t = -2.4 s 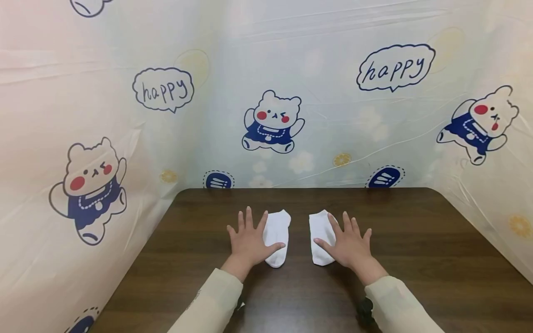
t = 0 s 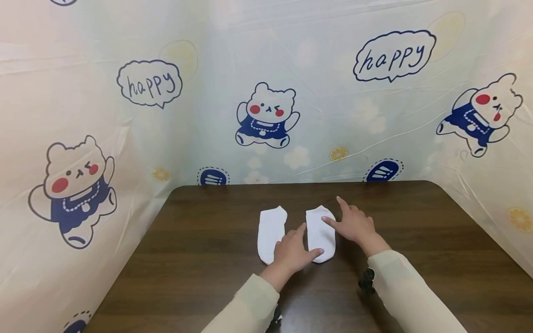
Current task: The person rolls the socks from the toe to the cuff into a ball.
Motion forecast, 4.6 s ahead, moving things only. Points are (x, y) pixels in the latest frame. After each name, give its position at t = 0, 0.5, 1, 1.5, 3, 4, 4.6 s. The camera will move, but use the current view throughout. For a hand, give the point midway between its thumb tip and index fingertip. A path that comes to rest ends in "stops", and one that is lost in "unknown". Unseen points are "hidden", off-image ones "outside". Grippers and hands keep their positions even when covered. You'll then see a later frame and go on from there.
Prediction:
white ankle sock: (321, 233) (321, 233) (321, 233) (320, 232) (322, 233) (314, 223) (299, 220)
left hand: (305, 238) (307, 241) (306, 243) (304, 247) (304, 255) (296, 249) (281, 246)
right hand: (324, 207) (322, 209) (323, 213) (322, 215) (324, 219) (319, 206) (305, 202)

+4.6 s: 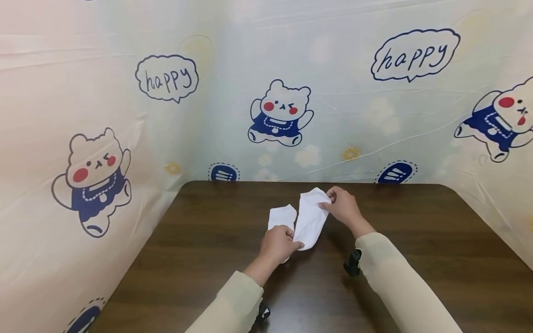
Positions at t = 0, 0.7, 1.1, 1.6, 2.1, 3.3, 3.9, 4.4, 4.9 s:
white ankle sock: (311, 219) (293, 220) (287, 223) (283, 228) (282, 229) stops
left hand: (292, 244) (275, 246) (271, 249) (267, 253) (265, 255) (265, 259) (264, 259) (264, 253) (264, 248)
right hand: (317, 202) (297, 202) (290, 204) (285, 208) (283, 211) (282, 213) (281, 213) (282, 212) (286, 210)

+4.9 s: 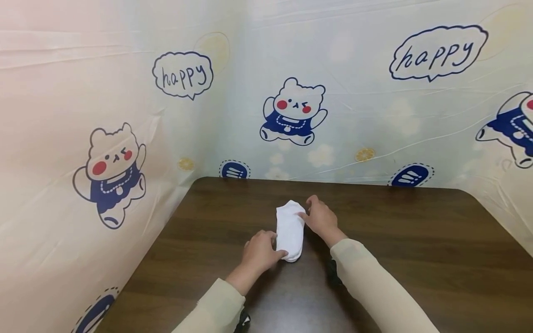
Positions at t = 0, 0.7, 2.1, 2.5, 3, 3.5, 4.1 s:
white ankle sock: (290, 230) (290, 230) (292, 230) (294, 232) (301, 235) stops
white ankle sock: (289, 234) (289, 234) (292, 234) (294, 235) (301, 238) stops
left hand: (274, 247) (275, 259) (277, 256) (279, 256) (285, 257) (286, 259) (289, 255)
right hand: (296, 209) (304, 213) (288, 258) (290, 257) (295, 261) stops

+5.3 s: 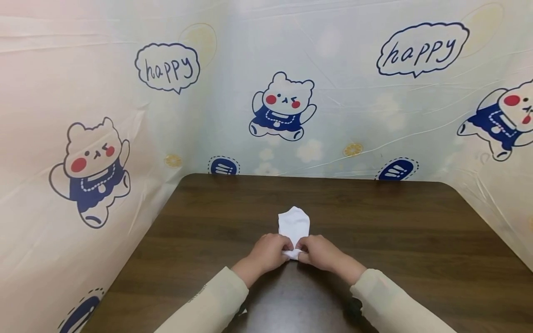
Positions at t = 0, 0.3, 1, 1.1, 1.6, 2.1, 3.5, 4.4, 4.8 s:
left hand: (282, 254) (282, 253) (283, 246) (283, 245) (281, 247) (284, 249) (286, 243) stops
right hand: (291, 255) (291, 253) (292, 249) (292, 248) (291, 247) (294, 249) (296, 248) (295, 246) (296, 242)

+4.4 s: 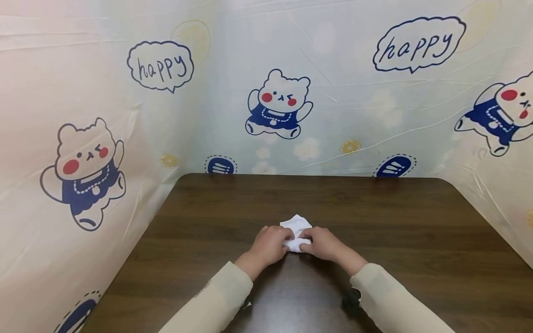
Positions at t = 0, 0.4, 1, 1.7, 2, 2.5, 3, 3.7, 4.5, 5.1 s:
white ankle sock: (297, 233) (296, 234) (297, 238) (298, 239) (299, 241) stops

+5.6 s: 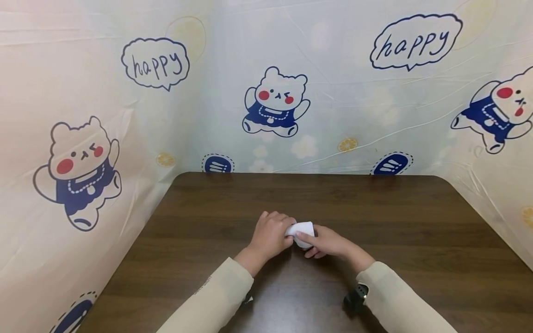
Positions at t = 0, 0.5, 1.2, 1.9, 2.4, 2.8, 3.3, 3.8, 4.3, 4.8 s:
white ankle sock: (301, 232) (303, 236) (301, 217) (298, 212) (291, 208) (289, 208) (290, 218) (298, 228) (300, 235) (299, 236)
white ankle sock: (301, 232) (303, 236) (301, 217) (298, 212) (291, 208) (289, 208) (290, 218) (298, 228) (300, 235) (299, 236)
left hand: (285, 230) (289, 234) (279, 217) (286, 214) (289, 209) (290, 209) (288, 212) (292, 221) (296, 230) (293, 227)
right hand: (292, 235) (290, 229) (294, 217) (291, 217) (286, 227) (284, 232) (289, 224) (293, 219) (294, 226) (295, 225)

